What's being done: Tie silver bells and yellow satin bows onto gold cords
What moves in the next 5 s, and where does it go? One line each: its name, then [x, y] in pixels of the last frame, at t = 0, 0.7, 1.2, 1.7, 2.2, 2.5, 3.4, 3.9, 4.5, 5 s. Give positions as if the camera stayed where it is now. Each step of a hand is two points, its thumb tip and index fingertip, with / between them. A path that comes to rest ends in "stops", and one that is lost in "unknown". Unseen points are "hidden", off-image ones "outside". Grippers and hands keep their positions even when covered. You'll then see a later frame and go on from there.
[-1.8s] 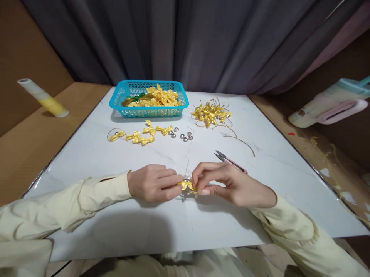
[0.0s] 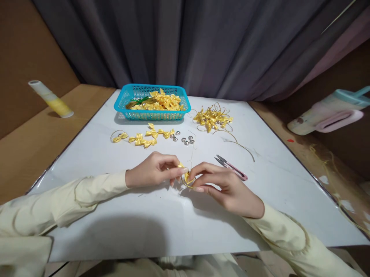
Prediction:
yellow satin bow with silver bell: [184, 172] [181, 157] [178, 166] [174, 185] [176, 176] [182, 164] [177, 160] [180, 176] [181, 178] [181, 184]
gold cord loop: [187, 182] [188, 182] [202, 178] [182, 190] [182, 175] [187, 164] [197, 167] [183, 161] [209, 163] [187, 186]
left hand: [187, 172]/[178, 179] [183, 155]/[180, 160] [179, 161]/[172, 171] [176, 181]/[168, 189] [177, 166]/[174, 176] [179, 164]/[179, 172] [170, 161]/[166, 169] [178, 176]/[170, 185] [178, 177]/[171, 182] [179, 188]/[174, 193]
right hand: [197, 187]/[193, 194] [195, 190]/[191, 198] [211, 182]/[211, 188] [187, 191]/[183, 197] [186, 172]/[179, 180] [189, 161]/[188, 166] [205, 164]/[204, 169] [188, 155]/[188, 158] [215, 164]/[214, 167] [188, 188]/[189, 192]

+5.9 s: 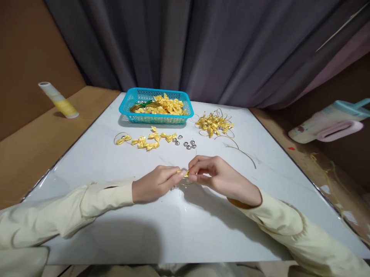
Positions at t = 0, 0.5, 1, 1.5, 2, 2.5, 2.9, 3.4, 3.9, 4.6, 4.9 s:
gold cord loop: [186, 182] [183, 182] [182, 185] [181, 183] [181, 184] [181, 188] [182, 190] [186, 189] [184, 186] [185, 180] [185, 178]
left hand: [184, 173]/[174, 185] [184, 173]/[178, 182] [184, 174]/[178, 183] [183, 176]/[177, 183] [183, 177]/[176, 184] [183, 178]/[176, 185] [184, 180]/[177, 187] [183, 182]/[182, 189] [182, 176]/[176, 185] [182, 173]/[172, 180] [182, 170]/[174, 179]
right hand: [192, 178]/[190, 183] [193, 174]/[190, 180] [192, 174]/[189, 179] [193, 174]/[190, 180] [194, 175]/[189, 180] [194, 174]/[190, 176] [191, 172]/[191, 169] [183, 173]/[182, 178] [193, 198]/[187, 194] [216, 105]/[209, 101] [250, 81]/[242, 72]

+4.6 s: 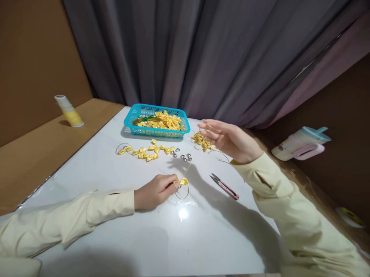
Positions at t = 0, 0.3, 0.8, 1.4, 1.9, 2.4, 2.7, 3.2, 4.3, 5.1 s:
yellow satin bow with silver bell: [182, 182] [182, 180] [182, 183] [180, 177] [179, 173] [181, 178] [182, 179] [183, 185] stops
gold cord loop: [182, 191] [182, 188] [182, 191] [181, 185] [181, 181] [181, 188] [181, 189] [183, 196] stops
left hand: [179, 183]/[170, 191] [180, 181]/[171, 190] [180, 182]/[172, 192] [179, 177]/[173, 186] [177, 173]/[173, 185] [180, 177]/[174, 189] [181, 178]/[175, 189] [180, 184]/[175, 196] [181, 189]/[172, 198] [181, 188]/[175, 197]
right hand: [210, 126]/[204, 123] [234, 112]/[228, 105] [240, 101]/[240, 95] unknown

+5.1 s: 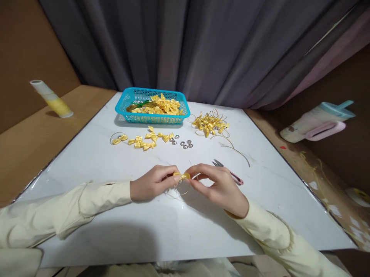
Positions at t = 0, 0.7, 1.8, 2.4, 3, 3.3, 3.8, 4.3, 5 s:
yellow satin bow with silver bell: [182, 176] [182, 176] [182, 175] [181, 174] [182, 172] [180, 166] stops
gold cord loop: [183, 187] [182, 186] [182, 184] [181, 184] [180, 181] [180, 175] stops
left hand: [181, 177]/[174, 186] [181, 177]/[175, 186] [182, 175]/[176, 184] [181, 177]/[175, 184] [180, 174]/[174, 182] [179, 167]/[172, 176] [178, 163]/[173, 173] stops
right hand: [190, 179]/[186, 179] [191, 179]/[186, 178] [191, 178]/[186, 178] [190, 179]/[185, 177] [206, 167]/[195, 156] [195, 174]/[193, 177] [188, 174]/[189, 184] stops

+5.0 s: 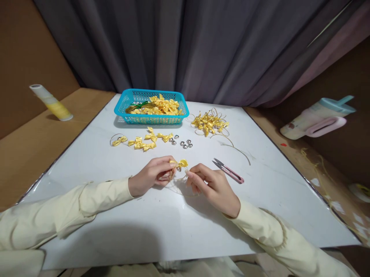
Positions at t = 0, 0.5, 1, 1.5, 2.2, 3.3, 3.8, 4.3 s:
yellow satin bow with silver bell: [180, 164] [181, 164] [181, 165] [181, 169] [181, 175] [181, 175] [180, 174] [179, 164]
gold cord loop: [179, 173] [180, 173] [181, 172] [180, 177] [181, 184] [181, 184] [179, 181] [179, 173]
left hand: [178, 164]/[172, 173] [178, 164]/[172, 172] [179, 164]/[173, 173] [180, 169]/[175, 178] [181, 176]/[176, 184] [180, 172]/[174, 181] [181, 173]/[175, 181] [179, 165]/[173, 172]
right hand: [189, 173]/[189, 183] [189, 174]/[189, 183] [203, 165]/[199, 156] [192, 174]/[187, 167] [189, 177]/[185, 176] [189, 179]/[182, 179] [191, 178]/[183, 177] [207, 166]/[200, 150]

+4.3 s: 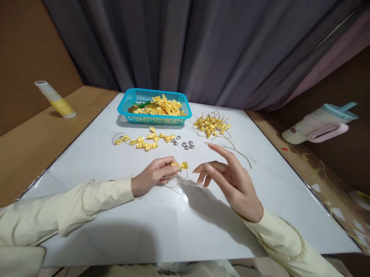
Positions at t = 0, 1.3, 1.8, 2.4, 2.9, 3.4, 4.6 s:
yellow satin bow with silver bell: [181, 165] [183, 164] [183, 165] [183, 169] [183, 171] [184, 175] [183, 175]
gold cord loop: [181, 174] [182, 174] [181, 175] [181, 177] [182, 178] [182, 182] [180, 182]
left hand: [181, 166]/[175, 173] [180, 166]/[175, 172] [178, 167]/[173, 173] [179, 170]/[172, 174] [180, 172]/[174, 177] [181, 176]/[172, 180] [180, 173]/[171, 177]
right hand: [210, 168]/[203, 152] [192, 174]/[190, 182] [192, 174]/[189, 182] [193, 176]/[191, 183] [191, 176]/[191, 187] [198, 179]/[194, 188] [190, 177]/[191, 185]

